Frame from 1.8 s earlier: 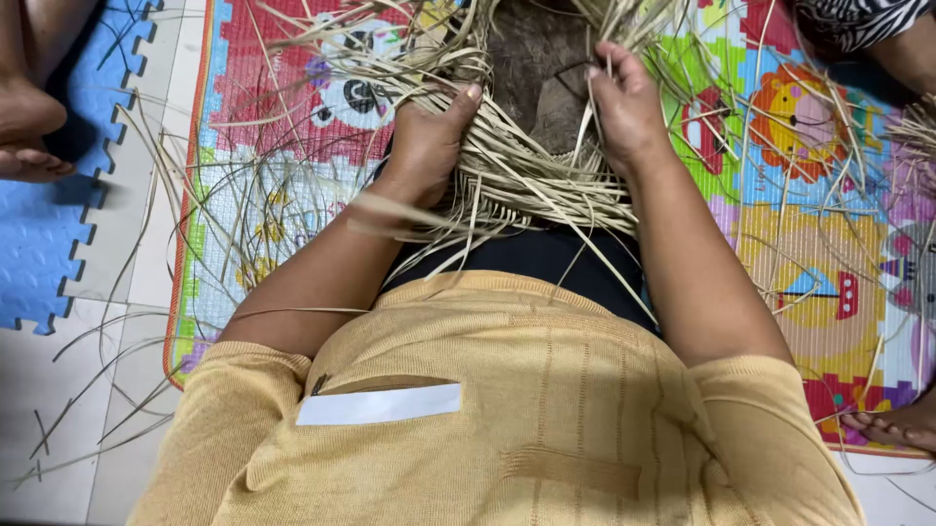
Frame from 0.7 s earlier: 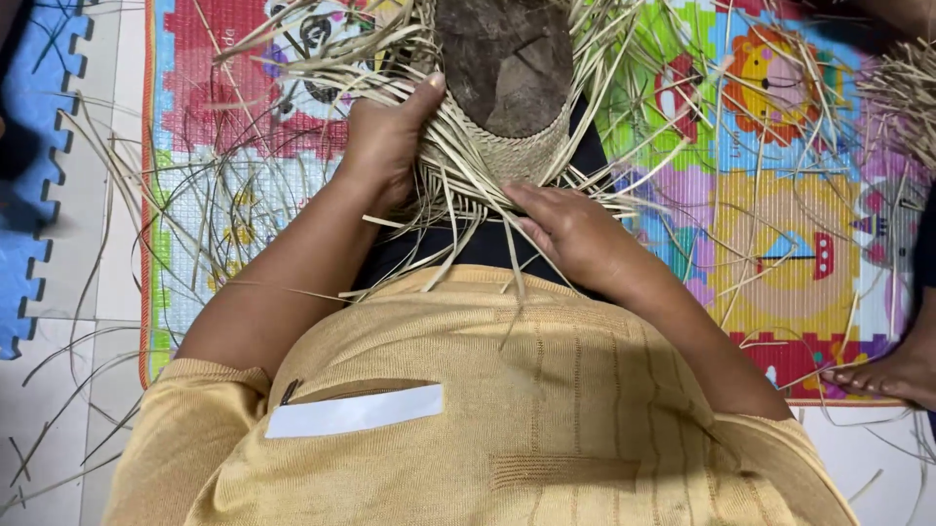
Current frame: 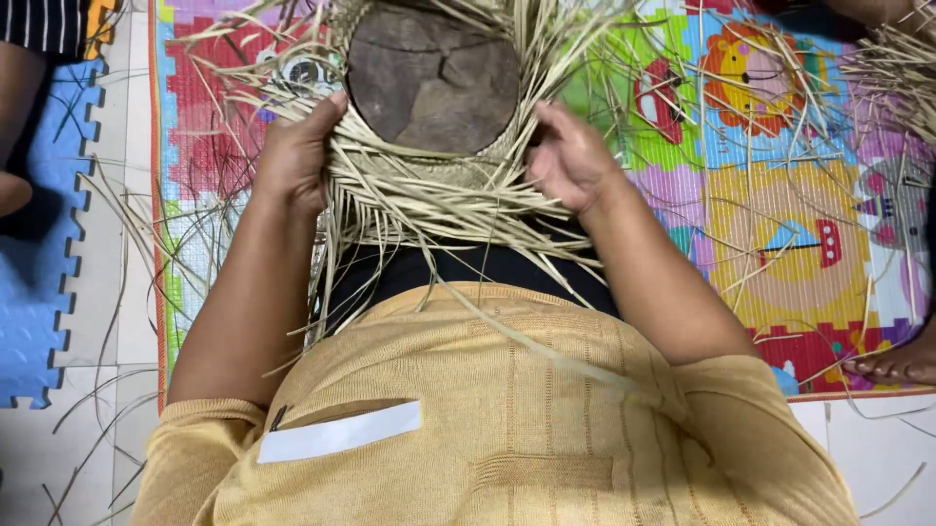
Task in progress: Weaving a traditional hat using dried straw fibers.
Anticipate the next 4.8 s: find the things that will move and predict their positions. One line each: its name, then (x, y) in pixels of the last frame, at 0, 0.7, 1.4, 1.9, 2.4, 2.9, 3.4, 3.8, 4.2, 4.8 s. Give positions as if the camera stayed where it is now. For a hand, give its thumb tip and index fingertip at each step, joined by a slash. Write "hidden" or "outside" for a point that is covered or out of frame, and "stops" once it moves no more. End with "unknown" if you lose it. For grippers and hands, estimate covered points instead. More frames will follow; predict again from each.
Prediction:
partly woven straw hat with dark wooden base: (433, 99) (404, 106) (485, 111) (483, 105) (490, 107) (494, 102) (491, 72) (496, 98) (486, 112) (480, 101)
left hand: (346, 95)/(347, 98) (313, 129)/(312, 121) (406, 105)/(394, 117) (415, 101)/(397, 113) (430, 93)/(393, 117) (443, 85)/(375, 82) (456, 72)/(423, 100) (459, 125)/(440, 152) (429, 99)/(438, 95) (440, 105)/(443, 110)
right hand: (538, 107)/(547, 103) (529, 93)/(504, 79) (622, 132)/(633, 117) (569, 66)/(581, 50) (700, 45)/(726, 22) (497, 195)/(512, 110) (500, 171)/(482, 102) (508, 163)/(489, 99) (461, 94)/(442, 79) (469, 123)/(467, 115)

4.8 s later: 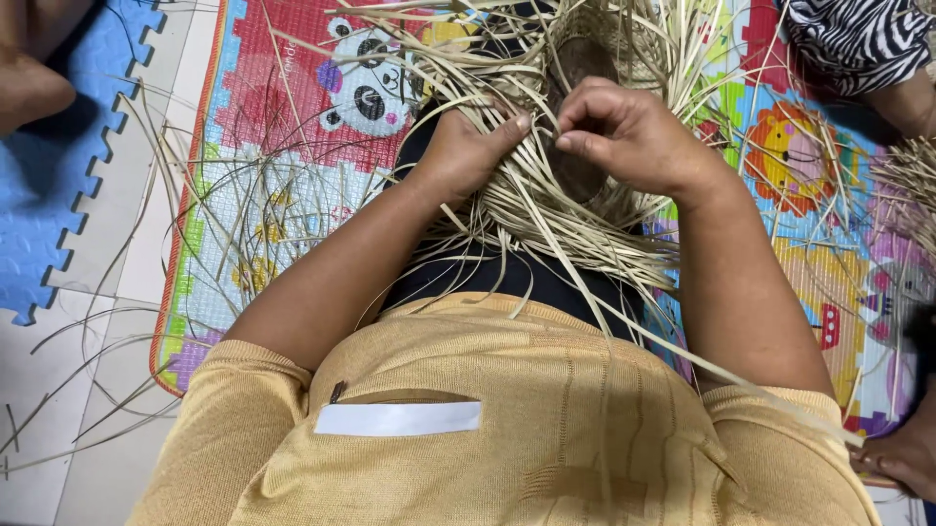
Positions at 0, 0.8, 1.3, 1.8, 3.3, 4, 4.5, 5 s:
partly woven straw hat with dark wooden base: (570, 124) (566, 133) (572, 101) (580, 100) (576, 122) (585, 124) (576, 113) (581, 117)
left hand: (529, 119)/(528, 124) (527, 104)/(519, 96) (538, 110)/(526, 113) (531, 109)/(531, 93) (507, 118)/(501, 128) (526, 105)/(501, 125) (524, 98)/(507, 103) (524, 113)/(520, 98)

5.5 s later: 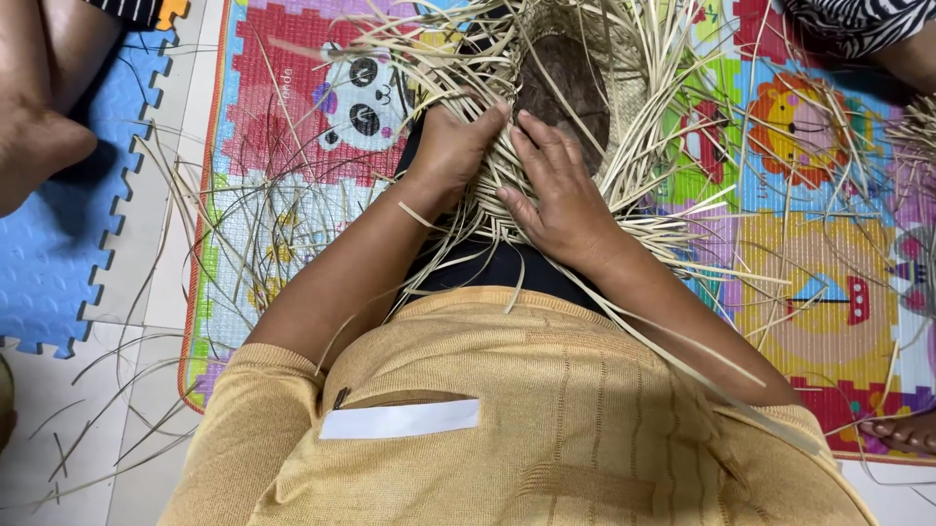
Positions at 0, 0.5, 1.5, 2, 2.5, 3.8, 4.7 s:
left hand: (510, 104)/(506, 112) (506, 101)/(505, 106) (505, 100)/(473, 128) (505, 97)/(494, 105) (506, 97)/(503, 90) (504, 87)/(503, 93) (498, 120)/(486, 133)
right hand: (502, 193)/(512, 131) (517, 104)/(516, 90) (543, 92)/(552, 94) (551, 97)/(558, 95) (487, 53)/(492, 50) (516, 40)/(522, 44) (517, 125)/(530, 139)

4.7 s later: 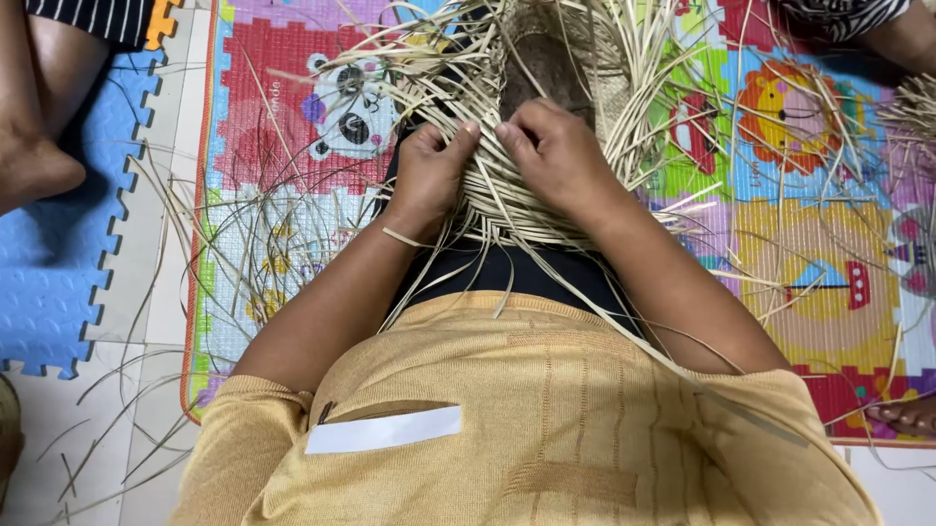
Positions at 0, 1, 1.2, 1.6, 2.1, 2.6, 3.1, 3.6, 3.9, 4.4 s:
long dried straw strand: hidden hidden hidden hidden (792, 300) (812, 282) (904, 215) (570, 184) (499, 181) (515, 165)
left hand: (479, 125)/(468, 138) (473, 97)/(466, 107) (472, 120)/(453, 145) (466, 128)/(463, 149) (450, 133)/(434, 159) (449, 138)/(444, 156) (425, 183)/(426, 166) (452, 240)/(461, 211) (487, 214)/(492, 189) (447, 176)/(447, 170)
right hand: (497, 129)/(512, 142) (511, 162)/(514, 145) (609, 146)/(609, 116) (778, 269)/(782, 266) (744, 297)/(739, 294) (752, 277)/(750, 273) (903, 222)/(884, 230) (600, 205)/(587, 190) (505, 207)/(521, 204) (562, 174)/(560, 177)

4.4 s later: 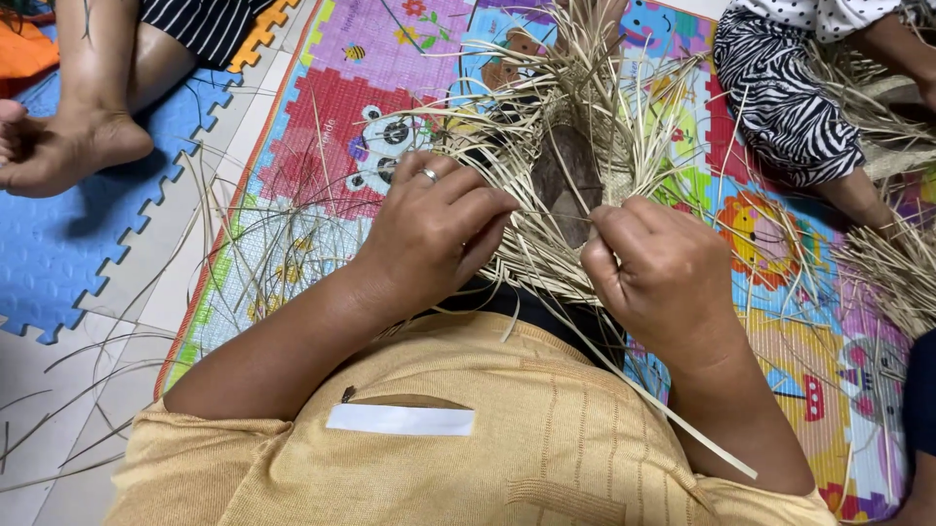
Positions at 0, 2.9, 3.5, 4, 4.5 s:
long dried straw strand: (563, 213) (767, 467) (612, 193) (600, 173) (604, 210)
left hand: (509, 211)/(511, 206) (263, 163)/(312, 181) (606, 204)/(589, 207) (427, 156)/(426, 163) (559, 222)/(559, 219)
right hand: (597, 229)/(595, 231) (862, 203)/(851, 191) (632, 186)/(630, 182) (918, 252)/(901, 253) (622, 232)/(614, 208)

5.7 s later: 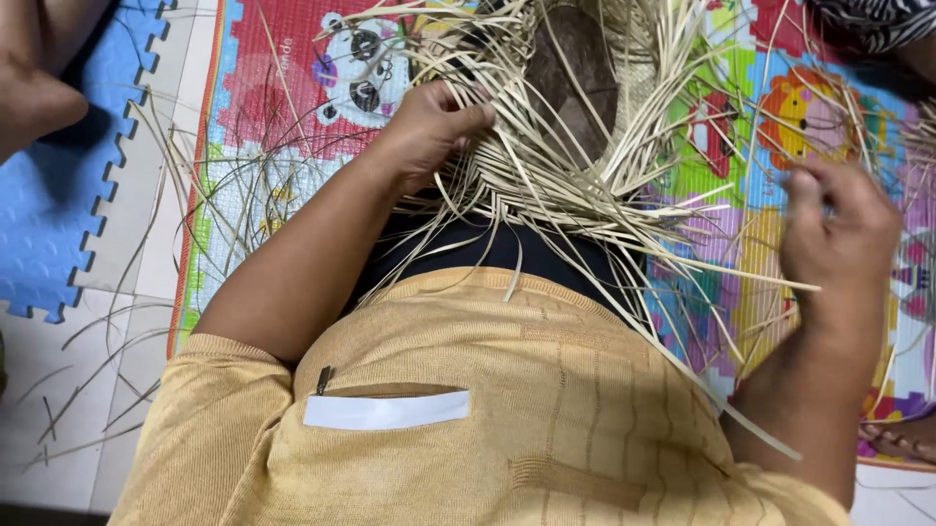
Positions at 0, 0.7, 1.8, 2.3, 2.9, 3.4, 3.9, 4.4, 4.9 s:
partly woven straw hat with dark wooden base: (567, 99) (574, 89) (563, 96) (559, 88) (555, 72) (557, 84) (562, 84) (556, 89) (557, 92)
long dried straw strand: (778, 155) (654, 290) (626, 261) (623, 266) (621, 275) (552, 226) (461, 244) (436, 246) (440, 256)
left hand: (493, 109)/(482, 108) (528, 63)/(501, 75) (533, 59)/(529, 65) (530, 51)/(492, 57) (530, 51)/(521, 60) (524, 75)/(518, 67) (510, 50)/(503, 86) (480, 122)/(475, 124) (475, 135)/(474, 137)
right hand: (789, 179)/(777, 178) (565, 151)/(552, 125) (532, 63)/(529, 50) (547, 62)/(538, 47) (535, 87)/(530, 77) (515, 30)/(494, 24) (436, 189)/(437, 185) (421, 195)/(425, 202) (419, 206)/(424, 212)

